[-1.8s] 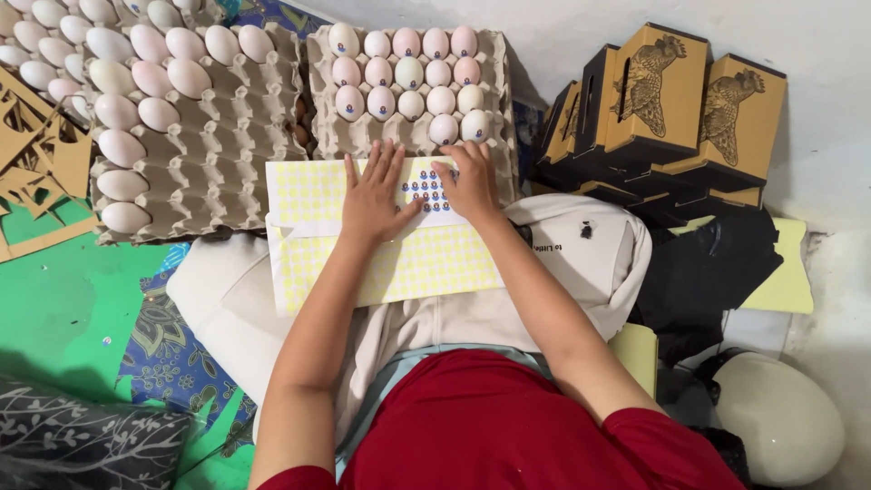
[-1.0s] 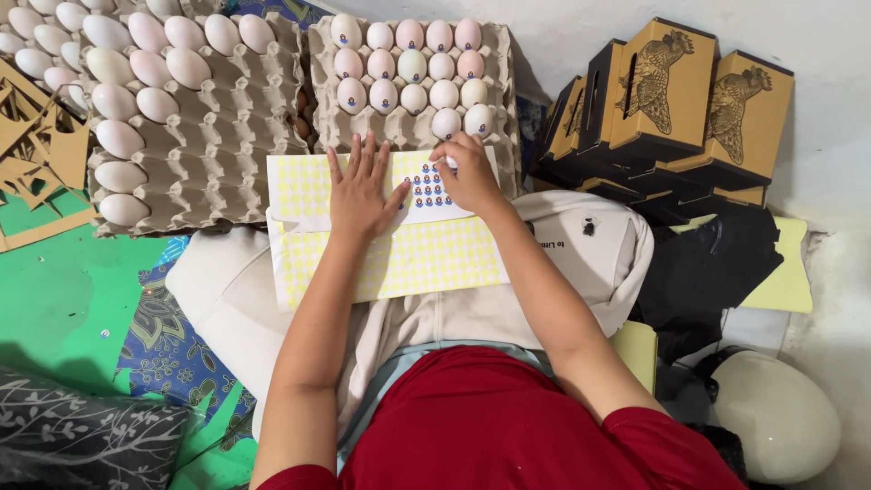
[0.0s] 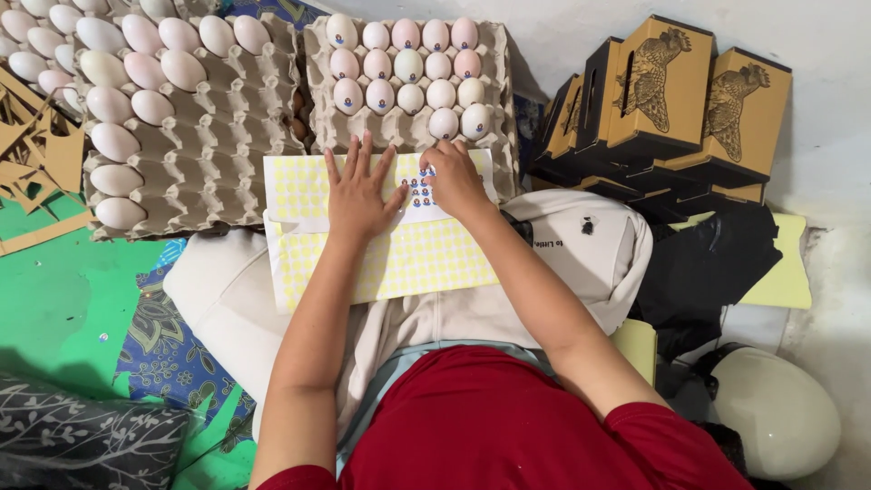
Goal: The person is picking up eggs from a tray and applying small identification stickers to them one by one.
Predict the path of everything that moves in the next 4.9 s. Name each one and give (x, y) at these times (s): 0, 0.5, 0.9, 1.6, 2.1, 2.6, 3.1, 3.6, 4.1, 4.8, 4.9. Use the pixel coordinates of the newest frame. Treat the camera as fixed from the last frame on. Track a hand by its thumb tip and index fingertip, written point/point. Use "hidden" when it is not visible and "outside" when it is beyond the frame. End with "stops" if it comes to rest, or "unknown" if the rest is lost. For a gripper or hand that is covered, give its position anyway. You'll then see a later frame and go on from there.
white egg: (152, 108) (152, 108) (152, 108) (152, 108) (152, 108) (152, 108) (152, 108) (152, 108) (152, 108) (152, 108) (185, 76)
small blue sticker: hidden hidden hidden hidden hidden hidden hidden hidden (427, 156) (412, 165) (419, 171)
yellow-dotted sticker sheet: (378, 191) (378, 191) (378, 191) (377, 190) (377, 189) (378, 188) (378, 190) (379, 192) (374, 193) (356, 139) (356, 139)
left hand: (408, 185)/(392, 148) (407, 185)/(393, 149) (401, 188)/(399, 144) (412, 157)/(410, 153) (413, 162)/(403, 147) (413, 161)/(404, 146) (412, 162)/(405, 145) (413, 160)/(405, 143) (409, 159)/(401, 138) (260, 110)/(218, 89) (248, 115)/(204, 93)
right hand: (428, 178)/(424, 170) (428, 179)/(426, 168) (428, 178)/(427, 163) (426, 175)/(424, 164) (425, 173)/(421, 169) (425, 176)/(422, 170) (426, 176)/(424, 170) (423, 178)/(425, 172) (427, 156)/(430, 156) (415, 165)/(417, 166) (422, 168)/(425, 170)

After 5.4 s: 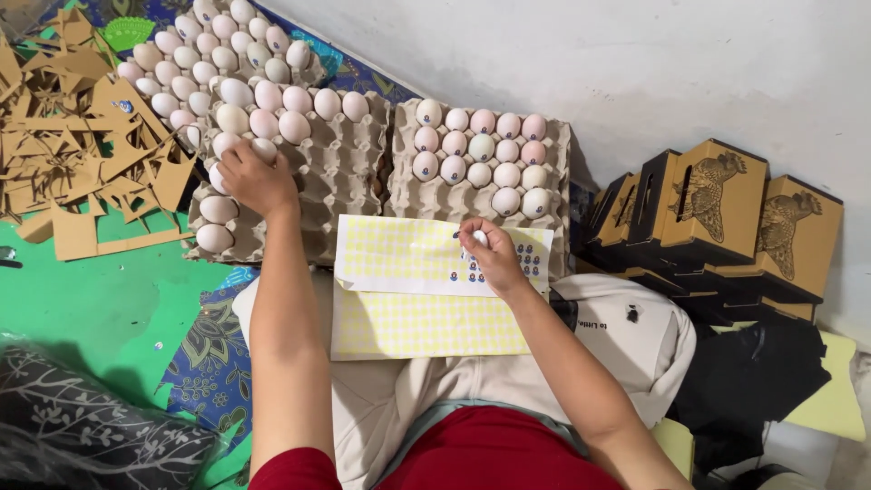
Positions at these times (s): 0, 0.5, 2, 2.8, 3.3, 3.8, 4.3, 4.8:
white egg: (263, 151) (388, 182) (447, 256) (444, 237) (437, 233) (440, 237) (437, 238) (433, 236)
small blue sticker: (457, 234) (472, 221) (447, 191) (435, 185) (431, 184) (426, 183) stops
crumpled white tissue: (480, 238) (496, 227) (500, 210) (431, 205) (440, 214) (432, 209) (424, 204) (436, 203)
left hand: (280, 159)/(250, 145) (357, 168)/(368, 134) (397, 200)/(435, 178) (414, 200)/(431, 186) (394, 195)/(424, 180) (410, 195)/(429, 182) stops
right hand: (460, 233)/(462, 233) (475, 218)/(477, 219) (537, 180)/(506, 179) (432, 207)/(430, 204) (433, 216)/(431, 213) (433, 193)/(430, 194) (414, 216)/(412, 211) (442, 200)/(440, 197)

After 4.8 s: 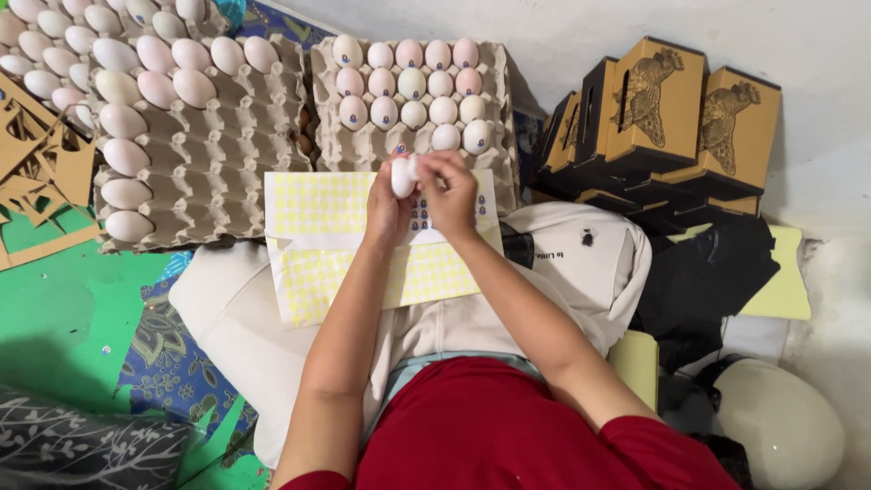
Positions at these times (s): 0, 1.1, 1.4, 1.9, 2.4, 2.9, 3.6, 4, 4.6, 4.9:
white egg: (403, 177) (402, 175) (398, 174) (398, 178) (412, 190) (424, 199) (436, 200) (413, 185) (432, 181) (434, 183)
small blue sticker: (399, 148) (401, 147) (399, 145) (403, 145) (429, 144) (437, 147) (443, 149) (450, 156) (437, 182) (437, 185)
crumpled white tissue: (414, 166) (413, 181) (413, 185) hidden hidden hidden (472, 163) (478, 164) (470, 174) (470, 175)
left hand: (383, 160)/(407, 151) (386, 161)/(405, 150) (379, 159)/(405, 149) (383, 162)/(409, 158) (395, 169)/(428, 168) (413, 182)/(441, 179) (431, 184)/(457, 179) (397, 171)/(422, 161) (418, 181)/(433, 151) (425, 187)/(435, 156)
right hand: (420, 163)/(418, 159) (402, 160)/(403, 160) (396, 179)/(399, 177) (425, 141)/(426, 146) (446, 143)/(437, 140) (448, 142)/(446, 143) (442, 155)/(445, 153) (453, 156)/(455, 162) (442, 180)/(445, 182) (446, 183)/(444, 181)

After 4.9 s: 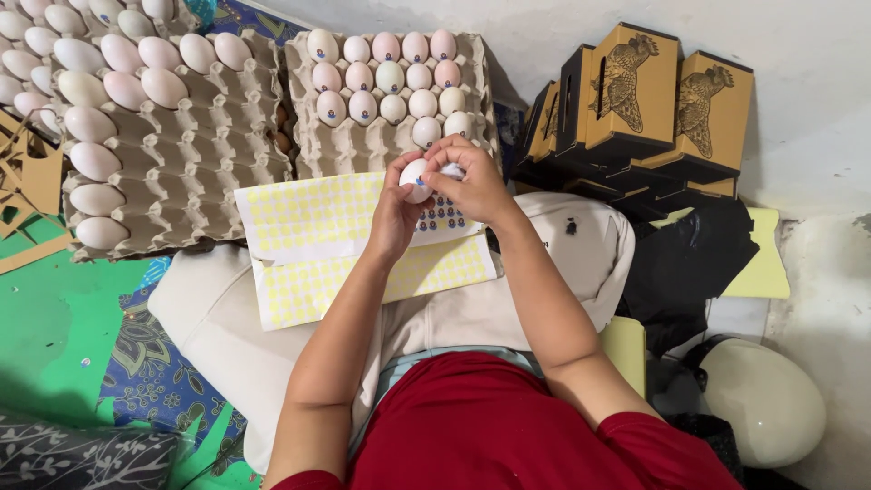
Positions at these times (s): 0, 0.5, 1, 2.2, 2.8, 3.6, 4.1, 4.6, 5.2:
crumpled white tissue: (452, 170) (449, 171) (460, 156) hidden (458, 163) (426, 175) (434, 170) (457, 151) (435, 163)
left hand: (407, 184)/(417, 152) (415, 183)/(417, 154) (405, 189)/(408, 150) (412, 185)/(412, 146) (403, 183)/(401, 147) (411, 180)/(408, 147) (411, 181)/(409, 145) (429, 190)/(421, 150) (423, 188)/(418, 153)
right hand: (428, 179)/(426, 177) (422, 180)/(423, 175) (453, 147)/(461, 135) (430, 163)/(431, 172) (478, 139)/(453, 142) (415, 175)/(411, 168) (423, 166)/(417, 162) (451, 152)/(450, 145) (429, 163)/(426, 166)

